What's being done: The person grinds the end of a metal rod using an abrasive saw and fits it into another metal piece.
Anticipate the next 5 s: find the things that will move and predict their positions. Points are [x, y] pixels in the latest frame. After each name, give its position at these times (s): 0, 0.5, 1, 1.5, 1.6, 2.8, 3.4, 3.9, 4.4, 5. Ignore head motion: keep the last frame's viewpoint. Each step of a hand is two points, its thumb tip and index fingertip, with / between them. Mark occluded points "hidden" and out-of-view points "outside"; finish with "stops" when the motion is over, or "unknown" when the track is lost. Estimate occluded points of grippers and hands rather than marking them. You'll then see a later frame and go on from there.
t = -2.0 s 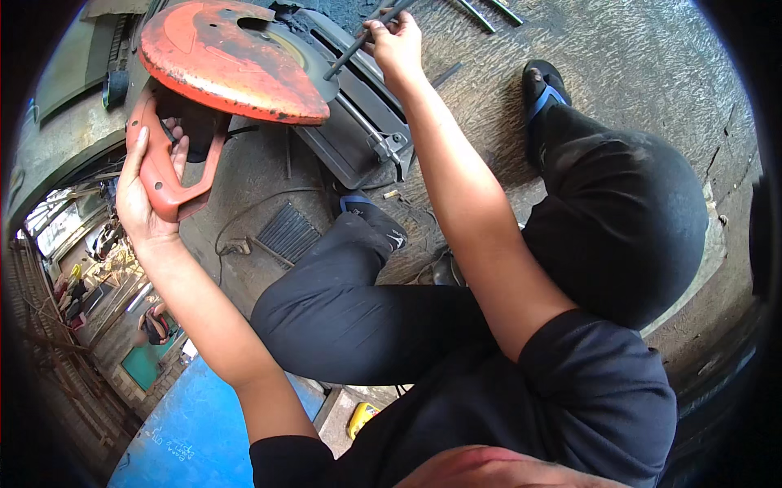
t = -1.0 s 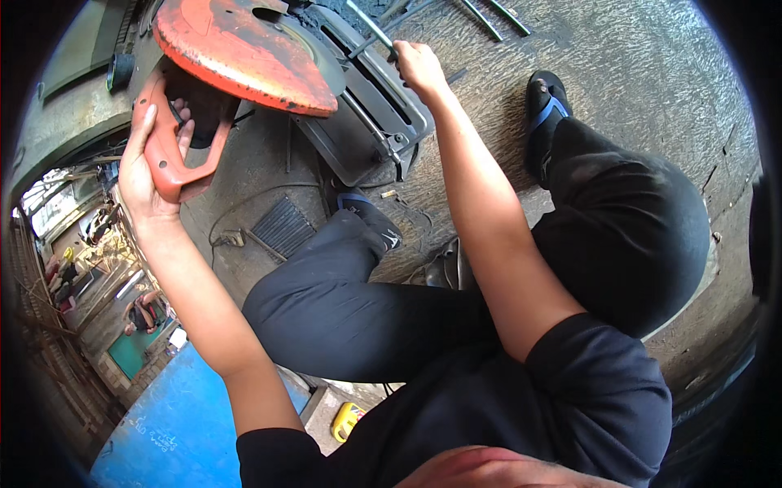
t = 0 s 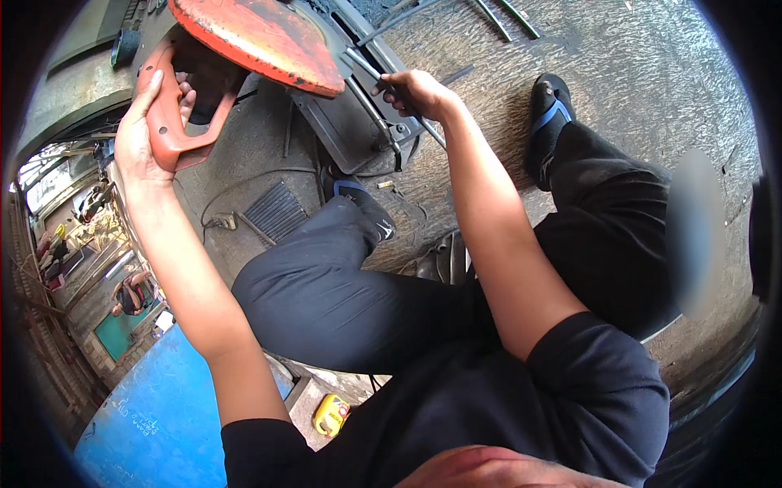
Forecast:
short metal rod: [398, 96] [394, 97] [395, 91] [397, 85] [398, 84] [396, 89] [398, 83] [400, 81] [397, 91] [396, 84]
right hand: [384, 79]/[377, 94] [375, 85]/[373, 95] [375, 83]/[377, 88] [376, 85]/[382, 78] [376, 83]/[383, 74] [381, 79]/[380, 84] [378, 83]/[382, 77] [396, 66]/[378, 76] [387, 79]/[379, 89] [382, 79]/[381, 78]

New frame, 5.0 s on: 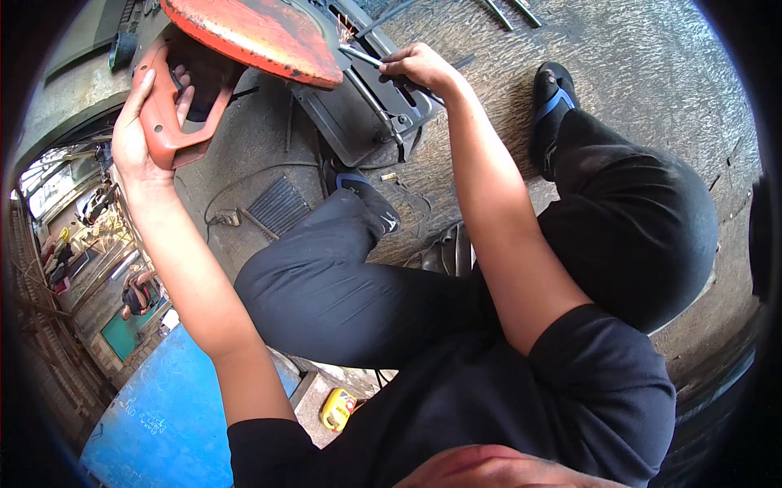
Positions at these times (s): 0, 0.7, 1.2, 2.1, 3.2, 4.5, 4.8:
right hand: [383, 69]/[381, 68] [396, 51]/[381, 61] [386, 69]/[381, 80] [381, 70]/[381, 68] stops

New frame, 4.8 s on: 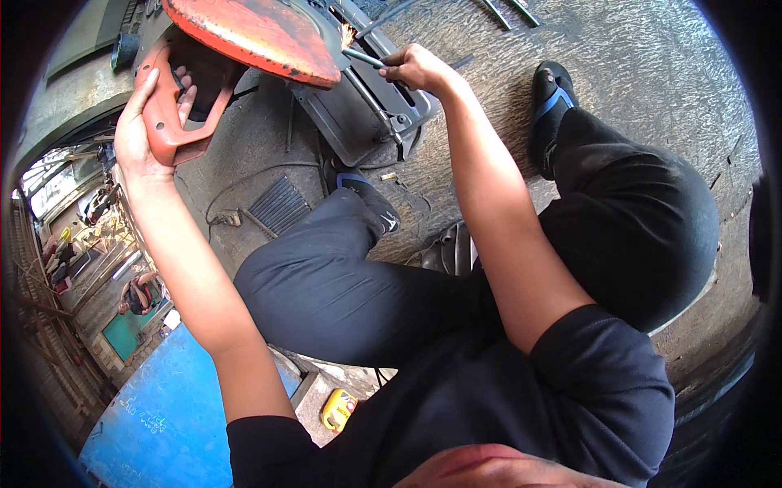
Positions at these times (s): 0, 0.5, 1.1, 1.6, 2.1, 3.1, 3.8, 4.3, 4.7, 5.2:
short metal rod: [400, 72] [400, 70] [396, 79] [398, 71] [402, 68] [414, 76] [431, 98] [415, 87] [406, 92] [407, 86]
right hand: [382, 75]/[382, 67] [394, 58]/[384, 67] [382, 71]/[381, 81] [378, 74]/[380, 66] [394, 59]/[385, 72] [385, 73]/[381, 58] [414, 63]/[403, 71] [400, 68]/[387, 81] [388, 85]/[383, 89] [389, 88]/[389, 82]

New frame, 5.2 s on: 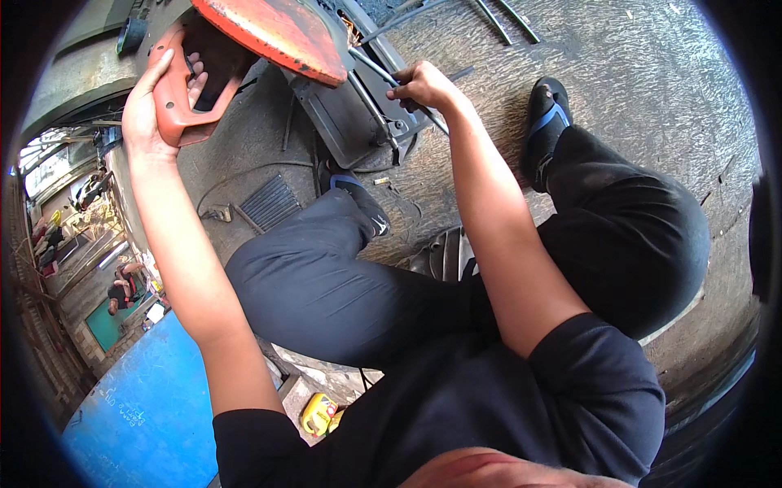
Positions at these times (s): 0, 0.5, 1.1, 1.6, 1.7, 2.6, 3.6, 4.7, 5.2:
short metal rod: [407, 93] [409, 85] outside [429, 26] [418, 30] [418, 40] [429, 26] [423, 19] [420, 20]
right hand: [390, 94]/[390, 88] [399, 81]/[396, 86] outside/[417, 4] [423, 27]/[429, 26] [411, 35]/[420, 34] [402, 43]/[406, 43] [403, 39]/[403, 36] [398, 35]/[403, 31] [401, 33]/[401, 32]

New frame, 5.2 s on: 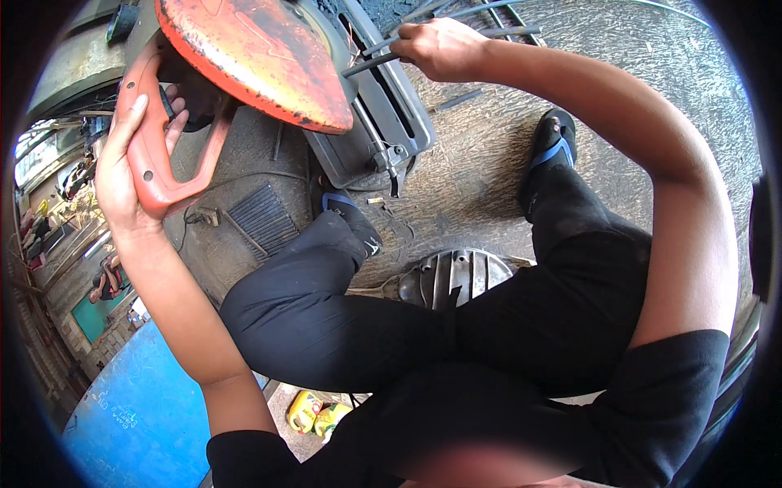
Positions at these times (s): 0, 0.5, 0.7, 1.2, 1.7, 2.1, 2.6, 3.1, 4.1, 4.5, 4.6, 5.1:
short metal rod: [435, 43] [437, 57] [430, 55] [436, 63] [441, 57] [447, 13] outside [115, 108] [112, 66] [84, 98] [70, 139] [143, 311]
orange chop saw head with handle: [231, 74] [241, 75] [230, 77] [233, 75] [232, 75] [223, 79] [218, 61] stops
left hand: [139, 100]/[154, 79] [142, 102]/[157, 83] [137, 101]/[153, 81] [139, 100]/[154, 81] [140, 102]/[154, 82] [153, 89]/[160, 70] [155, 79]/[156, 37] [111, 93]/[129, 49] [88, 125]/[102, 107] [69, 151]/[82, 115] [63, 177]/[74, 146] [124, 313]/[125, 301]
right hand: [412, 56]/[412, 54] [419, 60]/[410, 54] [414, 59]/[401, 52] [425, 67]/[403, 58] [422, 68]/[409, 63] [442, 20]/[432, 9] [227, 2]/outside [128, 155]/[114, 126] [72, 125]/[108, 106] [65, 106]/[99, 90] [57, 151]/[89, 128] [146, 324]/[133, 318]

